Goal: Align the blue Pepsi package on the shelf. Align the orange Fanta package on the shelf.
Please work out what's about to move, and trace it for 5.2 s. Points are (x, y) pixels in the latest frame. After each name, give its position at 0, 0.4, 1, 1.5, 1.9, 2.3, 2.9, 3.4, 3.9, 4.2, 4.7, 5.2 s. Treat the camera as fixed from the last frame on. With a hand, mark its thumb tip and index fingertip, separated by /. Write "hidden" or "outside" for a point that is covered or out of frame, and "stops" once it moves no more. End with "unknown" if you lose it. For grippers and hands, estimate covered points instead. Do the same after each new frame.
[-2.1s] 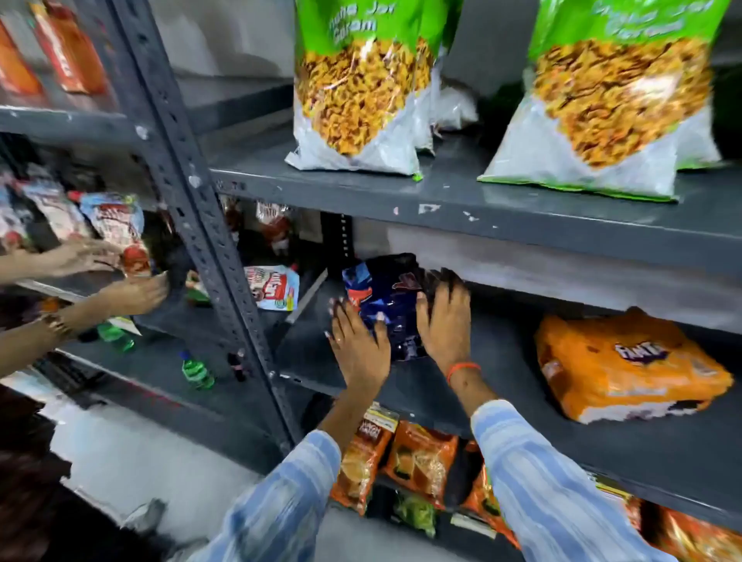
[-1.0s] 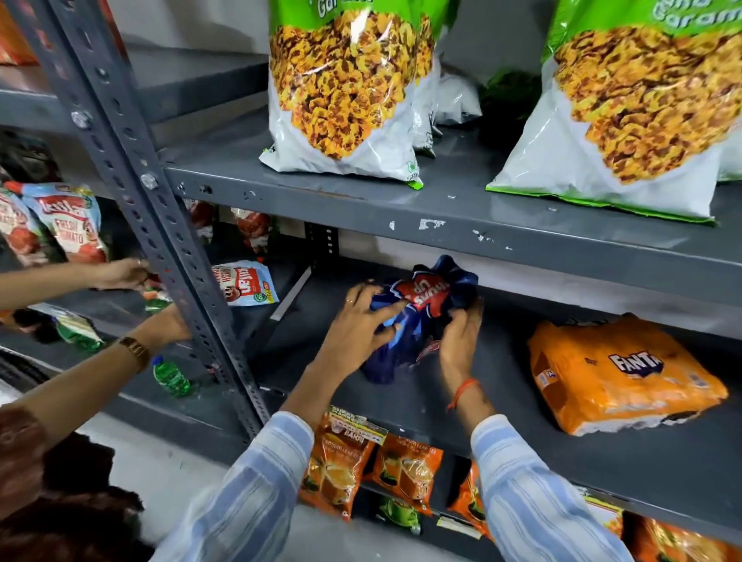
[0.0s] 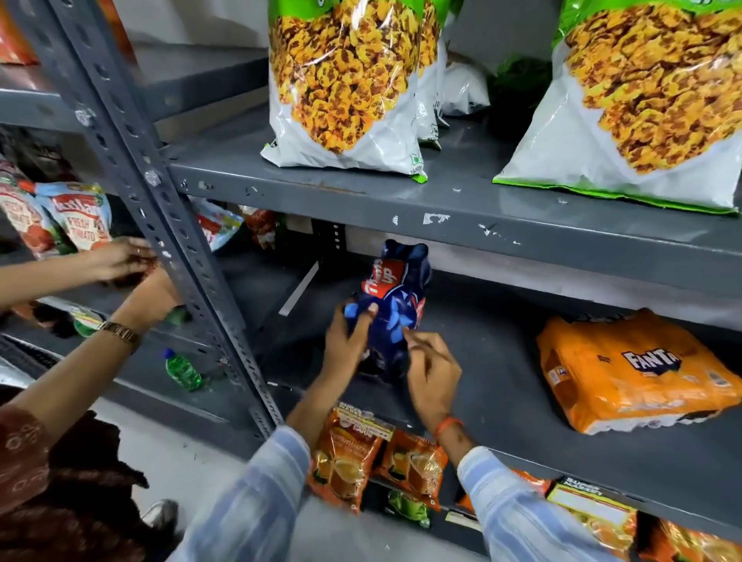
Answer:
blue soda multipack: (388, 311) (370, 309) (350, 337) (335, 340) stops
orange Fanta multipack: (635, 372) (635, 372) (635, 372) (635, 372) (621, 370) (606, 368) (622, 368) (634, 386) (601, 368) (586, 368) (628, 419) (626, 420)
left hand: (365, 307)/(363, 305) (330, 302)/(317, 295) (292, 332)/(280, 320) (355, 330)/(298, 291) (582, 362)/(524, 334) (623, 379)/(594, 385) (657, 414)/(585, 380) (715, 388)/(617, 355) (613, 398)/(545, 372) (582, 383)/(540, 359) (607, 428)/(565, 392) outside/(724, 384)
right hand: (413, 343)/(398, 333) (410, 310)/(416, 293) (392, 357)/(407, 357) (437, 342)/(438, 329) (630, 351)/(661, 331) (697, 366)/(694, 374) outside/(735, 405) outside/(735, 434) (733, 422)/(687, 415) (702, 367)/(675, 360) outside/(719, 439) outside

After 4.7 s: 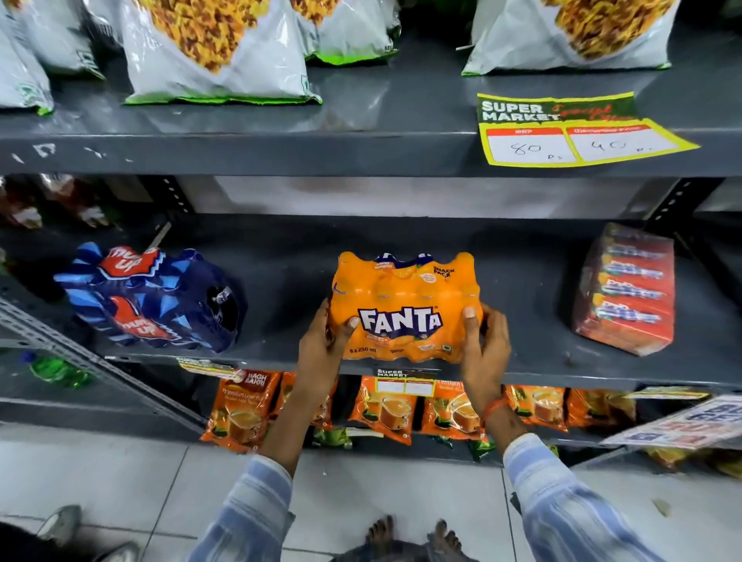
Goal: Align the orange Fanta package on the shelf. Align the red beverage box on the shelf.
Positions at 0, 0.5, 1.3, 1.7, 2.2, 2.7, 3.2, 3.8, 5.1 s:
red beverage carton pack: (625, 289) (625, 289) (600, 280) (602, 293) (617, 305) (615, 299) (623, 307) (638, 332) (609, 331)
left hand: (360, 317)/(347, 297) (477, 310)/(421, 258) (660, 300)/(625, 288) (651, 320)/(657, 300) (690, 315)/(616, 277) (690, 306)/(672, 281) (661, 298)/(614, 280) (648, 352)/(625, 326) (586, 347)/(556, 315)
right hand: (473, 311)/(468, 306) (535, 274)/(541, 258) (667, 315)/(661, 303) outside outside outside outside outside outside

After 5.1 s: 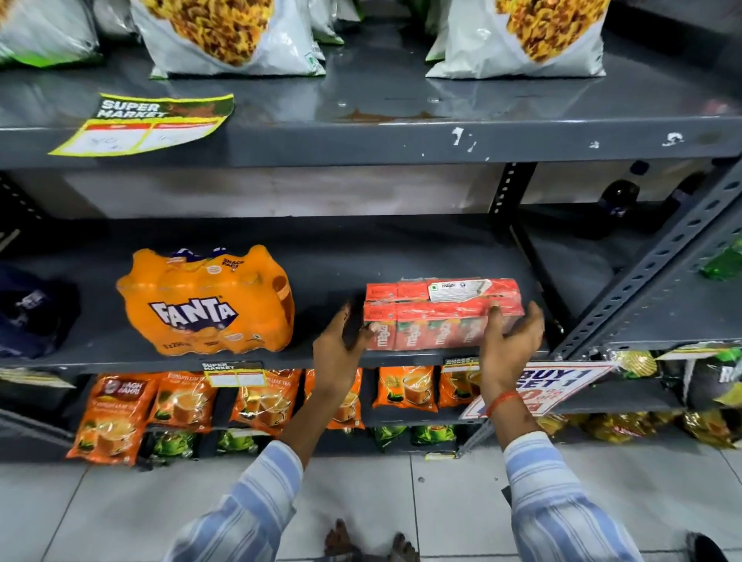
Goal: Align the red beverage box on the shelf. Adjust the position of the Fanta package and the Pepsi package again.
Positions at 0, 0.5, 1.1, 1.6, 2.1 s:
blue soda multipack: (26, 313) (26, 313) (26, 313) (26, 313) (63, 305)
orange Fanta multipack: (206, 301) (206, 301) (228, 303) (251, 304) (251, 304)
red beverage carton pack: (442, 314) (466, 316) (466, 316) (466, 316) hidden
left hand: (367, 327)/(348, 300) (181, 305)/(103, 277) (182, 316)/(154, 292) (11, 267)/outside outside
right hand: (488, 303)/(519, 297) (255, 287)/(286, 265) (245, 290)/(280, 275) (89, 257)/(111, 228) outside/(8, 300)

